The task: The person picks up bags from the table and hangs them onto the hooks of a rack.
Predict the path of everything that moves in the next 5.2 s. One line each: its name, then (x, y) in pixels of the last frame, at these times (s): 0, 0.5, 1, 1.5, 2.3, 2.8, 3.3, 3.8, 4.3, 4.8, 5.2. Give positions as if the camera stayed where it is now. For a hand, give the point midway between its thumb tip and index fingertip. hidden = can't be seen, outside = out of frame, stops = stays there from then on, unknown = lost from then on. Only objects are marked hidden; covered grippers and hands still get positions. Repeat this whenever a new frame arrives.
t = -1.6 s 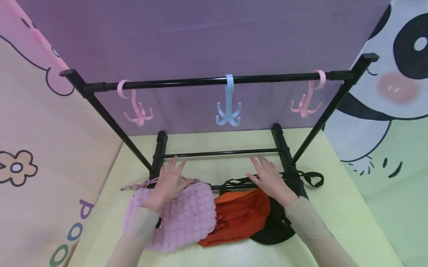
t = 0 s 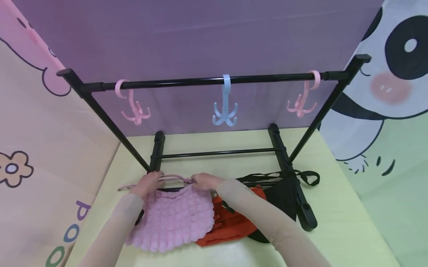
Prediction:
pink quilted handbag: (173, 219) (173, 218) (171, 218) (169, 218) (166, 218) (166, 212) (164, 195) (161, 181) (159, 168) (158, 166) (158, 165)
left hand: (165, 179) (162, 183) (159, 181) (159, 174) (156, 166) (151, 160) (142, 151) (132, 136) (126, 123) stops
right hand: (193, 184) (192, 186) (194, 185) (190, 181) (180, 170) (174, 164) (168, 156) (160, 134) (156, 112) (154, 103) (153, 105)

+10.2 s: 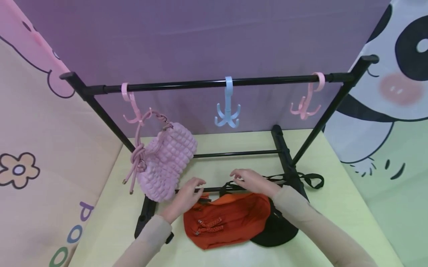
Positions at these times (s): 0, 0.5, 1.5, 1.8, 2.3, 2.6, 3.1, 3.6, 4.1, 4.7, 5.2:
orange waist bag: (226, 220) (226, 220) (227, 221) (227, 221) (226, 224) (226, 225) (226, 225) (226, 221) (225, 214) (226, 202) (228, 191)
left hand: (206, 186) (210, 197) (213, 202) (212, 203) (209, 203) (209, 201) (207, 198) (204, 193) (202, 190) (202, 183) (203, 171)
right hand: (232, 178) (241, 188) (245, 196) (246, 196) (245, 196) (245, 196) (243, 190) (243, 185) (243, 182) (246, 173) (251, 161)

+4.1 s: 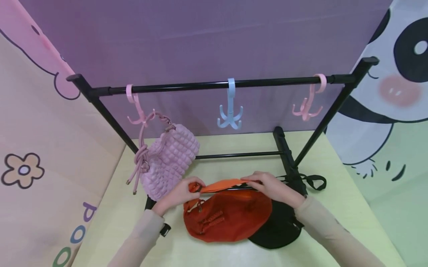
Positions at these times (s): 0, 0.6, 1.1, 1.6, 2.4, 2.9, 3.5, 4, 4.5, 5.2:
orange waist bag: (227, 214) (229, 202) (231, 191) (232, 181) (235, 165) (235, 161) (235, 161) (233, 161) (230, 162) (226, 159)
left hand: (205, 191) (205, 184) (206, 172) (205, 157) (205, 129) (205, 115) (207, 115) (207, 117) (204, 119) (203, 124)
right hand: (245, 183) (248, 174) (253, 162) (257, 149) (262, 125) (261, 115) (259, 116) (256, 118) (252, 118) (247, 122)

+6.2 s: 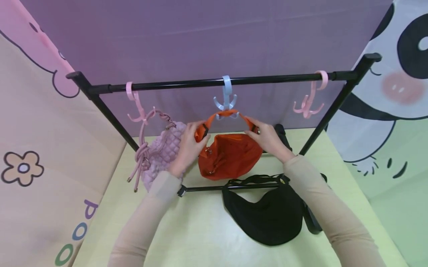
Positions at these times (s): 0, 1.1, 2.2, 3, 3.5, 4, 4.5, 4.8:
left hand: (208, 128) (234, 156) (253, 183) (252, 183) (250, 182) (246, 183) stops
right hand: (247, 124) (261, 133) (277, 164) (277, 177) (279, 178) (281, 179) stops

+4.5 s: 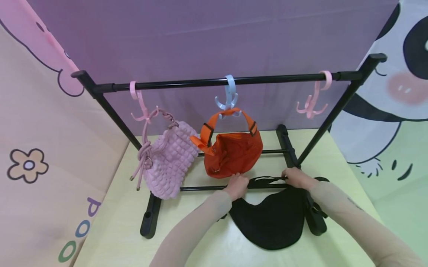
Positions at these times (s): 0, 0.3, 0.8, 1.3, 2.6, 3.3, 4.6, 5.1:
black crescent bag: (270, 220) (270, 219) (269, 220) (269, 221) (271, 216) (279, 196) (298, 161) (303, 153)
left hand: (247, 186) (249, 184) (254, 178) (263, 175) (277, 171) (281, 175) (301, 125) (305, 115)
right hand: (285, 180) (285, 178) (284, 176) (284, 172) (285, 163) (296, 159) (331, 107) (334, 96)

